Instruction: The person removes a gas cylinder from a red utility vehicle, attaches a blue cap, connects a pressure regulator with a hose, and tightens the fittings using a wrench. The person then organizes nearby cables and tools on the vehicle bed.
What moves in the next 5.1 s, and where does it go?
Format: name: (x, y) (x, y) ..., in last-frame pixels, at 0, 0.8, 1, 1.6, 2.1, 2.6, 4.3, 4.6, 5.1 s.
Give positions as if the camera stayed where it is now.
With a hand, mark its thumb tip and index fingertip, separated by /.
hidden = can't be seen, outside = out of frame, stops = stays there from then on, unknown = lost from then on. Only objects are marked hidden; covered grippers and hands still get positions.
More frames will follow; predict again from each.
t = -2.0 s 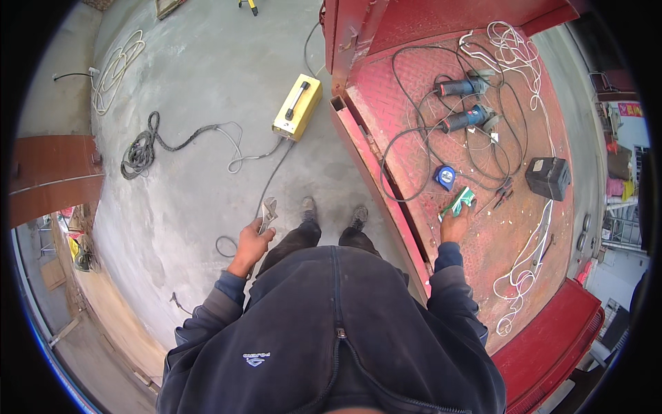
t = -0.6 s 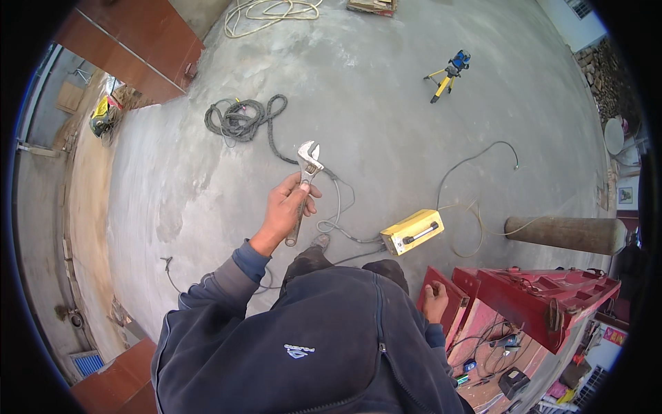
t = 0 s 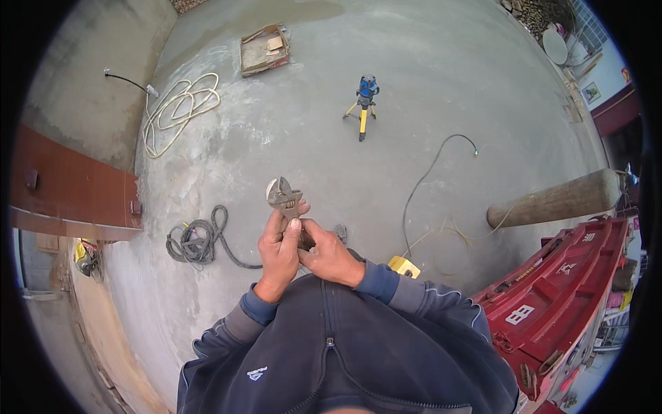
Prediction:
adjustable wrench: (293, 215) (466, 103) (482, 93) (547, 105) (568, 128) (587, 140) (602, 207) (597, 172) (596, 137)
left hand: (298, 221)/(299, 204) (466, 93)/(464, 100) (484, 87)/(483, 92) (547, 101)/(546, 105) (568, 123)/(566, 127) (588, 136)/(587, 138) (604, 212)/(602, 211) (601, 178)/(597, 177) (598, 169)/(594, 166)
right hand: (296, 250)/(297, 228) (464, 100)/(459, 118) (483, 93)/(479, 110) (549, 105)/(544, 114) (569, 124)/(564, 131) (589, 136)/(583, 142) (605, 205)/(599, 203) (599, 171)/(595, 168) (599, 139)/(593, 134)

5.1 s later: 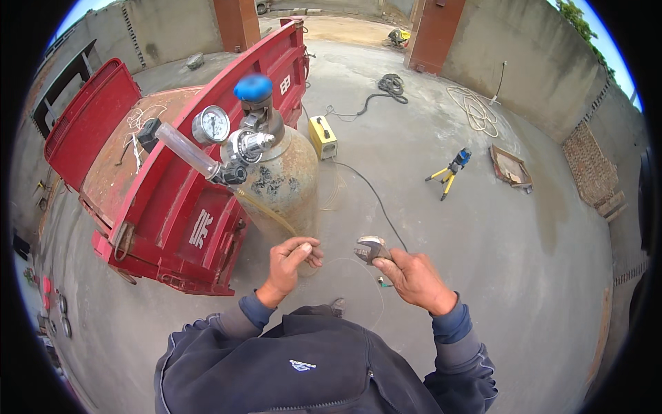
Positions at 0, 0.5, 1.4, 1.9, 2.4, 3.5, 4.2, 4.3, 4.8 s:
adjustable wrench: (385, 257) (296, 108) (250, 105) (252, 110) (263, 85) (247, 60) (268, 69) stops
left hand: (305, 245)/(318, 243) (258, 243)/(254, 227) (222, 186)/(228, 166) (219, 196)/(230, 176) (230, 148)/(243, 135) (223, 142)/(230, 149) (223, 141)/(238, 156) (223, 143)/(234, 156) (212, 145)/(228, 162)
right hand: (375, 261)/(391, 266) (292, 120)/(320, 116) (260, 98)/(263, 86) (258, 100)/(262, 88) (268, 72)/(273, 53) outside/(253, 5) outside/(313, 13) outside/(318, 15) outside/(302, 24)

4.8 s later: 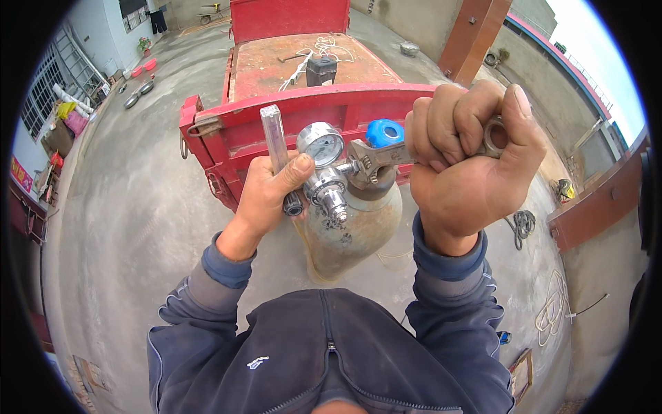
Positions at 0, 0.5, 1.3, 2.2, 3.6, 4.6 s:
adjustable wrench: (403, 153) (391, 148) (413, 154) (447, 154) (418, 166) (427, 201)
left hand: (309, 157)/(318, 177) (310, 157)/(321, 180) (314, 153)/(325, 185) (442, 176)/(431, 125) (450, 166)/(437, 161) (460, 208)/(460, 192)
right hand: (527, 93)/(478, 143) (507, 64)/(471, 121) (533, 94)/(489, 134) (555, 84)/(499, 141) (550, 144)/(508, 204) (537, 280)/(503, 275)

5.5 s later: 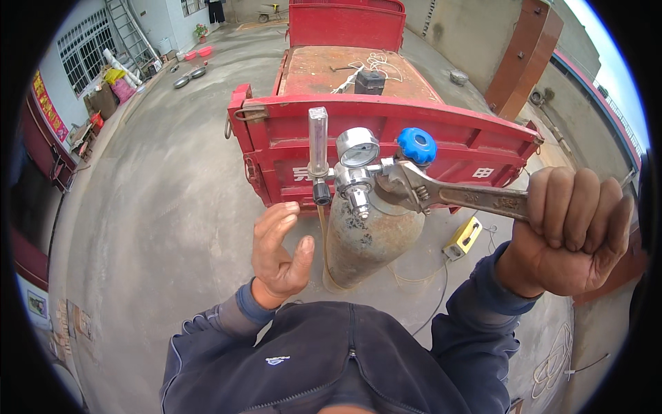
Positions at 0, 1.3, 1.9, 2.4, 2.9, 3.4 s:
adjustable wrench: (486, 200) (291, 326) (402, 363) (445, 306) (499, 144) (479, 118)
left hand: (307, 241)/(291, 218) (279, 326)/(279, 318) (235, 229)/(247, 230) (274, 254)/(280, 254) (342, 308)/(343, 305) (350, 315)/(351, 313)
right hand: (625, 202)/(584, 241) (291, 332)/(296, 314) (392, 358)/(389, 362) (436, 307)/(432, 311) (503, 156)/(503, 146) (491, 124)/(486, 115)

